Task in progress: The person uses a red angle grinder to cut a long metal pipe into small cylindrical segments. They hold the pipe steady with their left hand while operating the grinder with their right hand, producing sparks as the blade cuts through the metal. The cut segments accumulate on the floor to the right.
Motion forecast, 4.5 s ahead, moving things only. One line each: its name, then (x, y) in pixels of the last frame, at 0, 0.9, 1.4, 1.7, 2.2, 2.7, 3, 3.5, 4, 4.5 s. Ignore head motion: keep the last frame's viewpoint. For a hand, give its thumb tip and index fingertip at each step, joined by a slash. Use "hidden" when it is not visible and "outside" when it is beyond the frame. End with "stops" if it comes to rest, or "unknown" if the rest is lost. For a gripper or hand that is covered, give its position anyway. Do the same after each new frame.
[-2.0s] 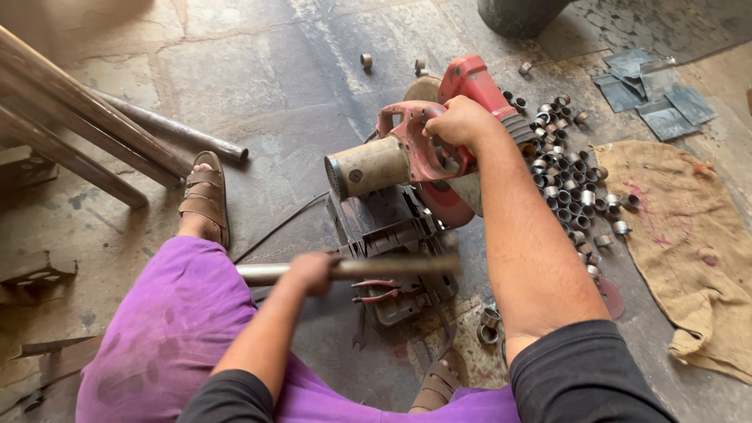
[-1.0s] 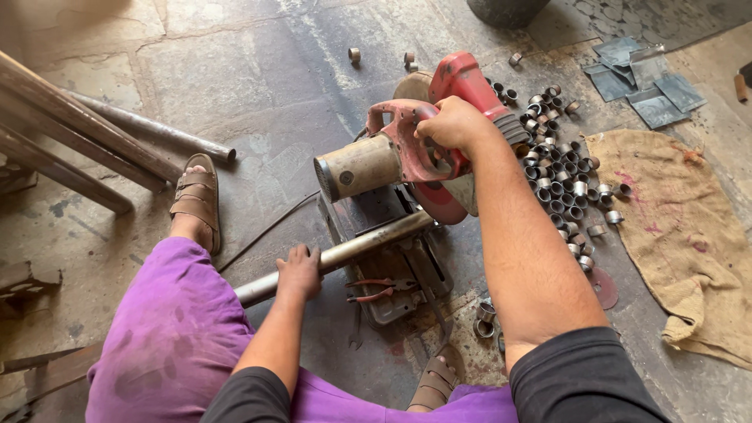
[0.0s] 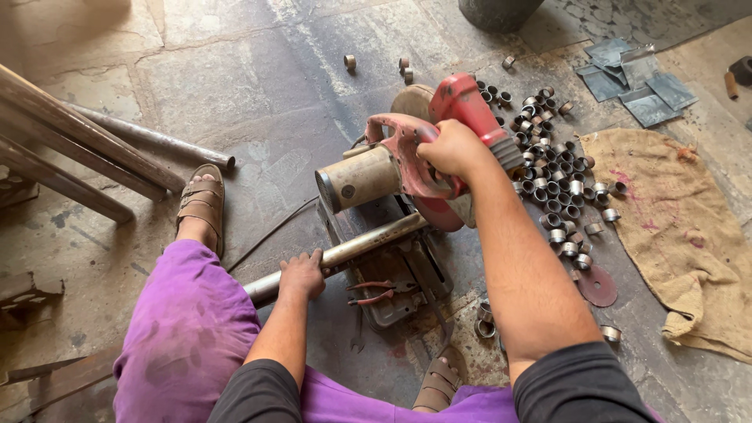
red chop saw: (414, 162) (416, 167) (416, 168) (417, 169) (417, 170) (418, 174) (418, 175) (419, 179) (419, 184) (420, 187)
right hand: (422, 153)/(426, 151) (427, 164)/(430, 154) (428, 166)/(432, 155) (429, 168)/(435, 158) (430, 170)/(435, 162) (430, 174)/(436, 167) (430, 178)/(436, 169) (432, 184)/(438, 171) (432, 192)/(440, 175) (433, 199)/(441, 179)

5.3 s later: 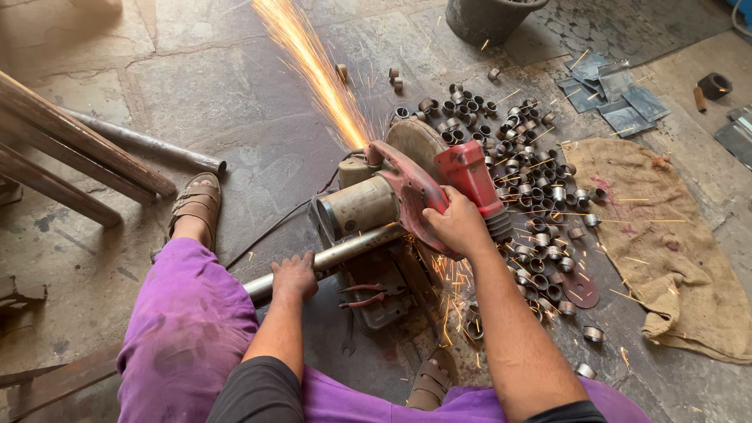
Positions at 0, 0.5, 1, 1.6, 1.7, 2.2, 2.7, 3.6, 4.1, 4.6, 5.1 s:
red chop saw: (412, 194) (414, 196) (413, 198) (414, 198) (414, 199) (415, 202) (412, 166) (409, 152) stops
shiny steel pipe: (325, 260) (326, 259) (325, 261) (324, 260) (324, 260) (324, 261) (330, 258) (303, 255) (317, 246) (313, 254) (336, 257)
left hand: (307, 278)/(309, 254) (314, 278)/(309, 255) (312, 279)/(309, 257) (319, 280)/(307, 256) (320, 280)/(307, 256) (317, 281)/(307, 252) (311, 283)/(305, 256) (285, 280)/(279, 254) (302, 267)/(299, 240) (298, 278)/(294, 249) (318, 278)/(319, 253)
right hand: (426, 212)/(433, 194) (427, 217)/(435, 199) (427, 219)/(435, 201) (428, 221)/(437, 202) (428, 222)/(437, 202) (430, 229)/(440, 208) (420, 156)/(422, 154) (408, 132)/(420, 128) stops

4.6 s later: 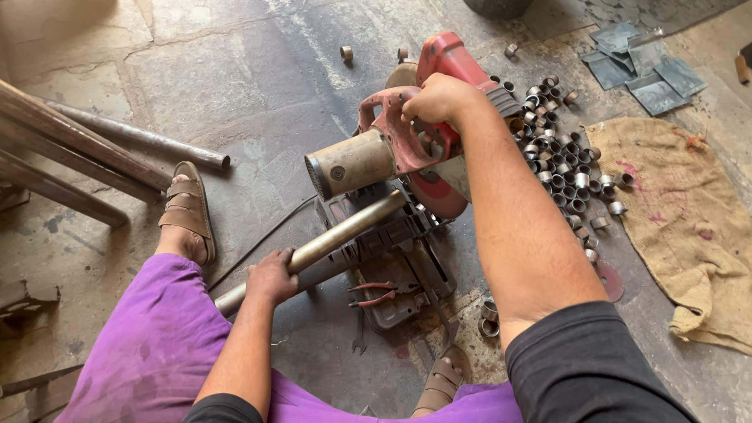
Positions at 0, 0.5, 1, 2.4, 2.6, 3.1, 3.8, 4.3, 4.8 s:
red chop saw: (405, 142) (400, 142) (402, 150) (407, 167) (407, 168) (406, 169) (407, 173) (408, 176) (409, 181)
shiny steel pipe: (310, 253) (335, 255) stops
left hand: (294, 278)/(290, 248) (316, 278)/(317, 251) (323, 270)/(315, 250) (320, 271)/(314, 248) (318, 271)/(314, 249) (322, 272)/(315, 249) (322, 272)/(315, 249) (317, 273)/(315, 248) (315, 276)/(315, 249)
right hand: (408, 119)/(421, 115) (405, 119)/(417, 119) (405, 128)/(419, 129) (417, 164)/(422, 152) (416, 165)/(423, 151) (418, 167)/(424, 156) (419, 172)/(425, 165) (420, 178)/(427, 166) (420, 185)/(430, 170)

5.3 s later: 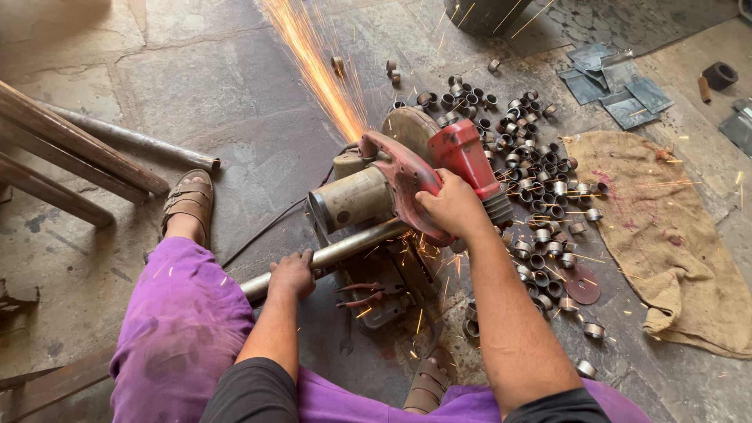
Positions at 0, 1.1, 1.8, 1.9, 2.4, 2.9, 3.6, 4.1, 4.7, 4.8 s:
red chop saw: (407, 188) (411, 196) (410, 198) (411, 199) (410, 199) (412, 203) (402, 150) (397, 147) (400, 152) (401, 154)
right hand: (419, 195)/(427, 179) (424, 211)/(434, 192) (426, 219)/(434, 199) (426, 219)/(435, 199) (426, 221)/(436, 201) (429, 227)/(438, 208) (405, 130)/(414, 129) (403, 131)/(410, 129) (405, 136)/(412, 135) (408, 139)/(413, 140)

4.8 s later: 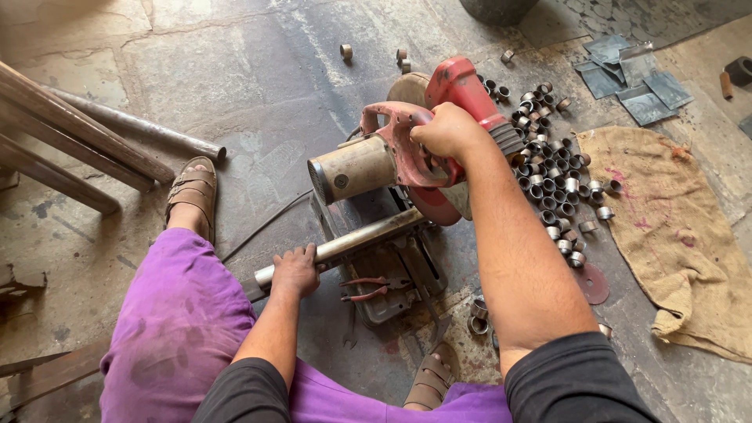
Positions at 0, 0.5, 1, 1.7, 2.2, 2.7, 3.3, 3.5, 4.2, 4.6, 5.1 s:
red chop saw: (409, 153) (411, 163) (411, 165) (411, 165) (412, 168) (411, 171) (412, 174) (413, 176) (413, 181) (413, 187) (416, 188)
right hand: (417, 138)/(422, 139) (423, 157)/(425, 158) (421, 160)/(426, 155) (424, 163)/(428, 156) (424, 167)/(430, 161) (424, 172)/(430, 164) (426, 177)/(433, 170) (425, 180)/(433, 171) (427, 189)/(436, 175) (429, 196)/(440, 180) (432, 201)/(440, 188)

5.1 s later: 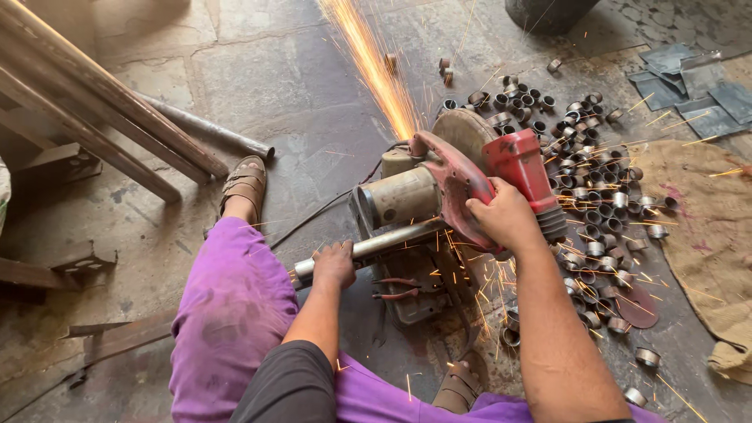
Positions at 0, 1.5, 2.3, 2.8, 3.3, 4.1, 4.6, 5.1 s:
red chop saw: (454, 189) (456, 194) (458, 193) (451, 141) stops
shiny steel pipe: (376, 244) (373, 244) (372, 246) (378, 239) (374, 225) (374, 228) (378, 238) (387, 236)
left hand: (345, 266)/(348, 242) (356, 266)/(347, 241) (356, 269)/(347, 239) (347, 264)/(340, 244) (349, 252)/(345, 226) (344, 255)/(347, 229) (349, 263)/(353, 235) (354, 259)/(357, 235)
right hand: (470, 203)/(479, 190) (470, 217)/(483, 201) (471, 213)/(475, 195) (457, 120)/(468, 119) (458, 117)/(472, 112) (454, 117)/(467, 111) stops

